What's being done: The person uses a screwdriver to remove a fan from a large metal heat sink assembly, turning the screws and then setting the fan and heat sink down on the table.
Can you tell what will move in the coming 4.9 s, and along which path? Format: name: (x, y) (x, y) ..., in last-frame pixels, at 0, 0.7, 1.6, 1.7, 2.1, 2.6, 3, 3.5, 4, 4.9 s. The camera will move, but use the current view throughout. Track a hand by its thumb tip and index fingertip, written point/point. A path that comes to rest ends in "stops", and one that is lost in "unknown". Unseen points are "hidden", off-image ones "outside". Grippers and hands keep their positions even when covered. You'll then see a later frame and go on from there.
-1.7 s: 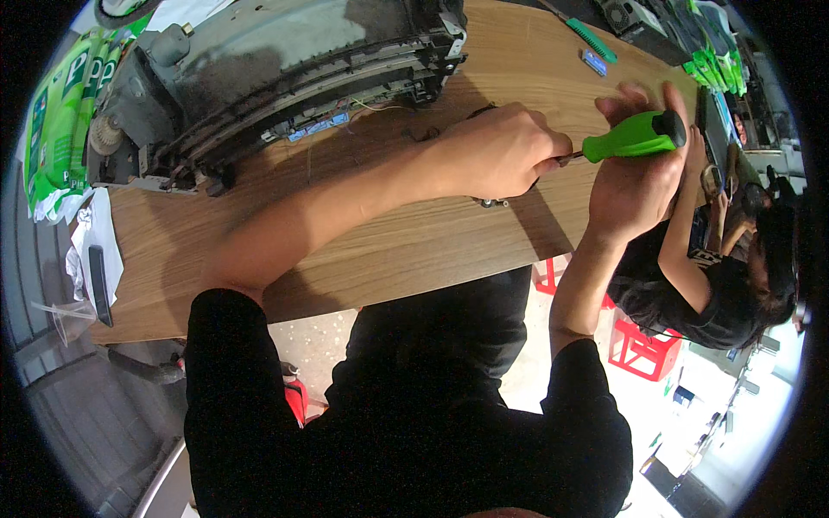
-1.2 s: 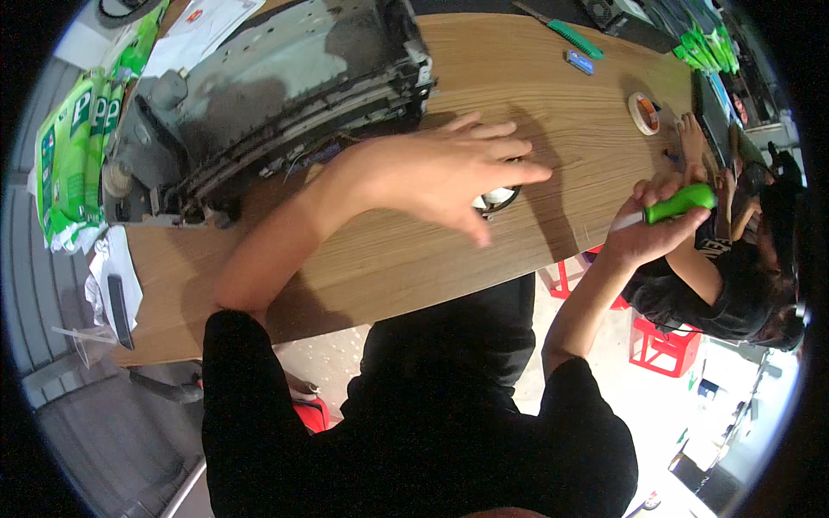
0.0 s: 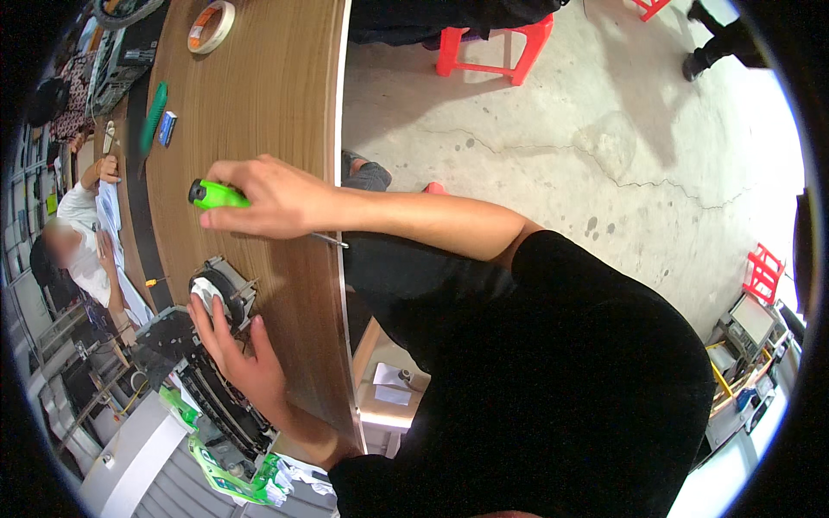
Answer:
green-handled screwdriver: (233, 198) (233, 212) (446, 166) (457, 139) (538, 139) (683, 251) (658, 223) (620, 188) (578, 155) (323, 109)
white-bladed fan with heat sink: (222, 293) (169, 247) stops
left hand: (250, 320)/(212, 295) (230, 256)/(174, 248) (396, 250)/(392, 239) (382, 221)/(379, 212) (372, 195)/(371, 192) (340, 169)/(339, 168) (341, 164)/(337, 164) (379, 155)/(380, 153) (437, 159)/(440, 157) (445, 257)/(440, 250)
right hand: (207, 224)/(219, 194) (213, 235)/(218, 204) (421, 184)/(424, 157) (432, 154)/(438, 126) (516, 136)/(520, 121) (500, 159)/(508, 156) (496, 163)/(503, 161) (508, 150)/(515, 149) (570, 140)/(567, 131) (265, 92)/(267, 85)

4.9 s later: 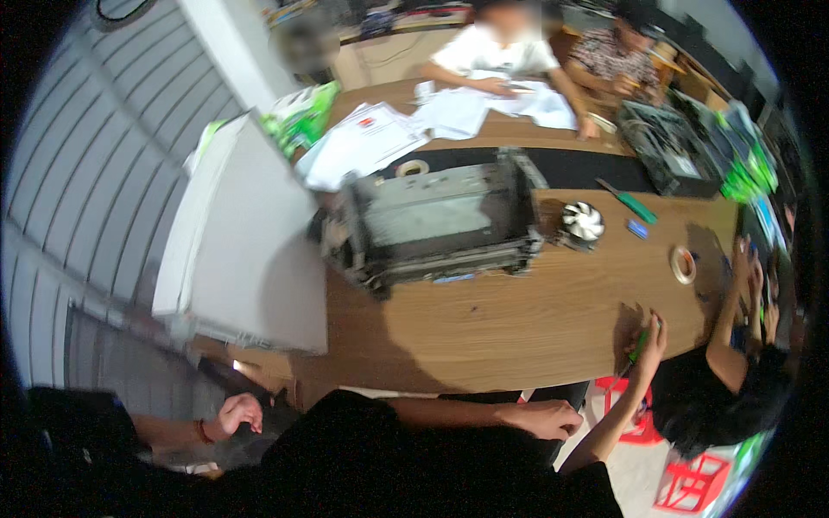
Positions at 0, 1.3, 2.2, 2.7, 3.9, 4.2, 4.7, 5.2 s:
green-handled screwdriver: (636, 350) (609, 262) hidden hidden (630, 294) stops
white-bladed fan with heat sink: (580, 224) (564, 230) (554, 276) stops
left hand: (564, 438)/(566, 433) (563, 372)/(564, 368) (542, 312)/(541, 305) (532, 318)/(534, 311) (533, 319)/(526, 318) (536, 317)/(529, 316) stops
right hand: (652, 319)/(648, 312) (586, 225)/(579, 236) (567, 246)/(569, 263) (563, 248)/(562, 256) (555, 257)/(559, 271) stops

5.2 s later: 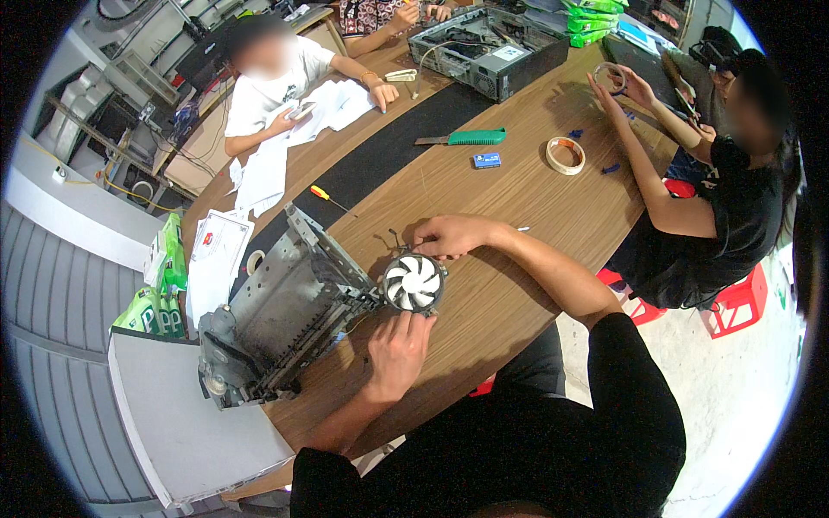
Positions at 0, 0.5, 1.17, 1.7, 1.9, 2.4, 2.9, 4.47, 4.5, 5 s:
green-handled screwdriver: (521, 229) (521, 228) (522, 229) (521, 228) (521, 229) (522, 229) (521, 231) (533, 242) stops
left hand: (434, 321)/(418, 331) (435, 319)/(422, 328) (432, 321)/(418, 326) (430, 323)/(418, 325) (427, 327)/(420, 325) (425, 325)/(421, 327) (427, 322)/(423, 323) (405, 330)/(401, 322) (406, 329)/(402, 322) (411, 325)/(403, 322)

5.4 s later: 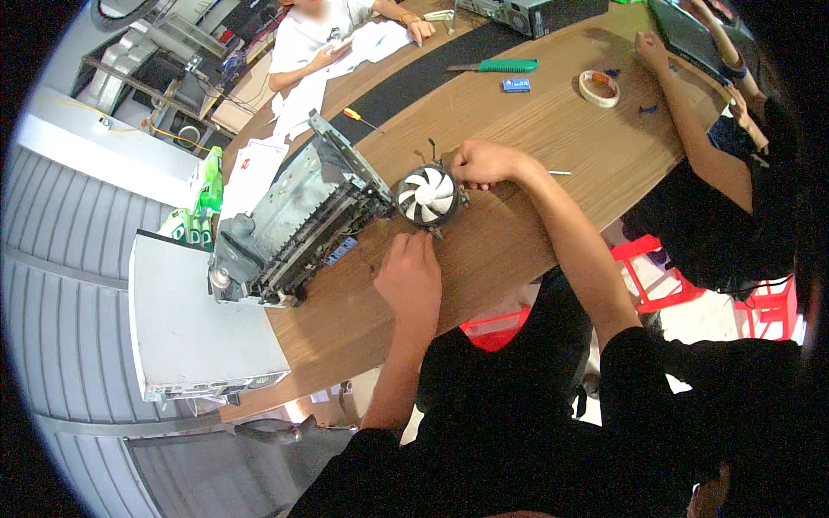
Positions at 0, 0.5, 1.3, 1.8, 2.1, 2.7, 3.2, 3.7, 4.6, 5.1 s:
green-handled screwdriver: (556, 172) (558, 170) (557, 171) (562, 176) (524, 150) (468, 245) (466, 247) (449, 253) (428, 238) (445, 241)
white-bladed fan with heat sink: (427, 197) (430, 194) (444, 221) (443, 221) (445, 220) (443, 218) (443, 219) (443, 221) stops
left hand: (429, 237)/(422, 239) (426, 232)/(419, 232) (465, 257)/(460, 261) (463, 267)/(455, 262) (446, 280)/(440, 277) (465, 287)/(463, 263) (461, 283)/(461, 259) (462, 284)/(461, 259) (456, 239)/(451, 219) (458, 252)/(459, 225)
right hand: (455, 175)/(467, 186) (457, 174)/(469, 184) (461, 186)/(469, 200) (456, 179)/(464, 191) (493, 83)/(479, 100) (515, 164)/(481, 201) (509, 179)/(481, 216) (445, 205)/(433, 235) (420, 201)/(418, 191) (460, 239)/(446, 183)

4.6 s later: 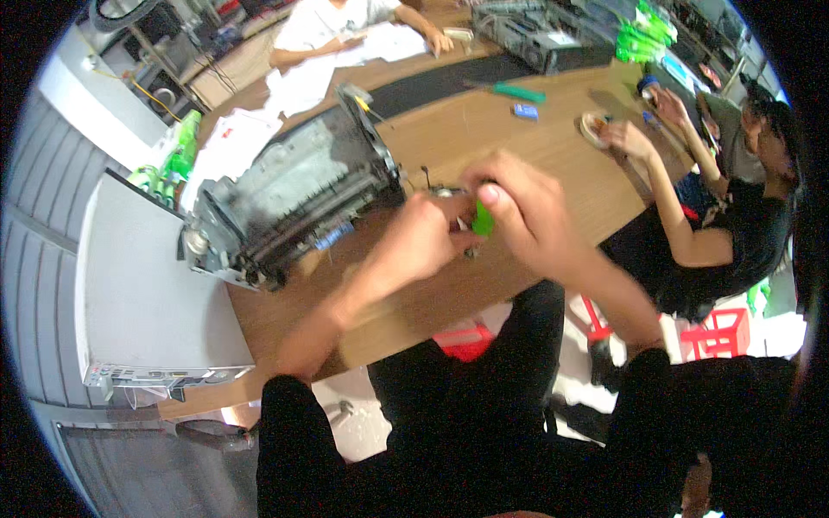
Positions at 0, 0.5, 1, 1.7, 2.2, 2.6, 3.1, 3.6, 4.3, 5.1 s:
left hand: (474, 233)/(473, 213) (481, 244)/(483, 219) (488, 245)/(486, 222) (486, 239)/(482, 220) (488, 242)/(482, 214) (490, 239)/(480, 215) (496, 240)/(491, 215) (496, 238)/(490, 216) (494, 243)/(489, 223) (489, 237)/(491, 217)
right hand: (488, 180)/(478, 172) (504, 226)/(500, 172) (511, 226)/(512, 175) (488, 235)/(503, 180) (482, 227)/(520, 188) (478, 238)/(508, 189) (504, 220)/(503, 178) (509, 215)/(503, 170) (500, 226)/(499, 181) (493, 211)/(502, 177)

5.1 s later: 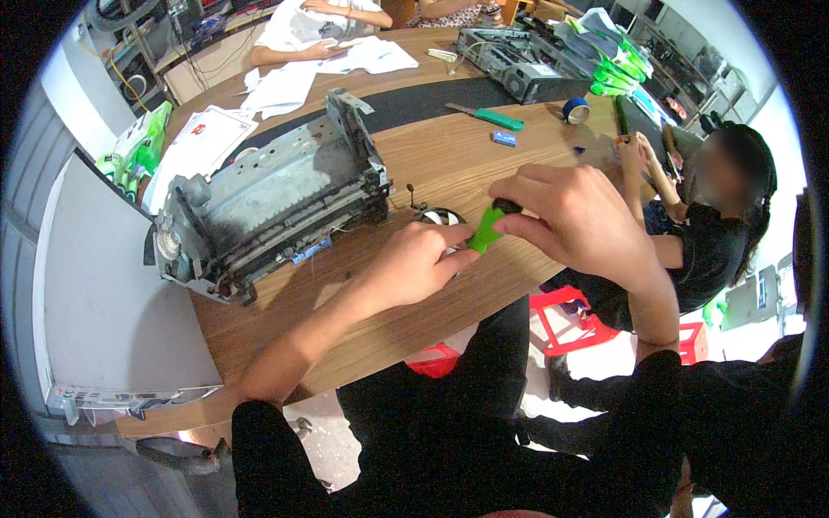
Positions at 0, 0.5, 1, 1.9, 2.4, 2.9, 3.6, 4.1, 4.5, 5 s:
green-handled screwdriver: (484, 234) (483, 234) (482, 236) (481, 239) (483, 235) (493, 234) (526, 201) (535, 217) (526, 229) (525, 234)
left hand: (479, 259)/(479, 240) (481, 260)/(478, 240) (477, 260)/(476, 241) (477, 265)/(474, 247) (475, 267)/(472, 249) (445, 245)/(452, 210) (436, 276)/(457, 217) (423, 252)/(444, 204) (395, 228)/(395, 209) (428, 262)/(463, 200)
right hand: (499, 235)/(507, 204) (504, 236)/(503, 202) (496, 240)/(509, 194) (500, 250)/(503, 216) (498, 246)/(500, 204) (489, 244)/(491, 201) (551, 170)/(549, 158) (564, 190)/(548, 190) (565, 207)/(551, 201) (566, 209)/(552, 199)

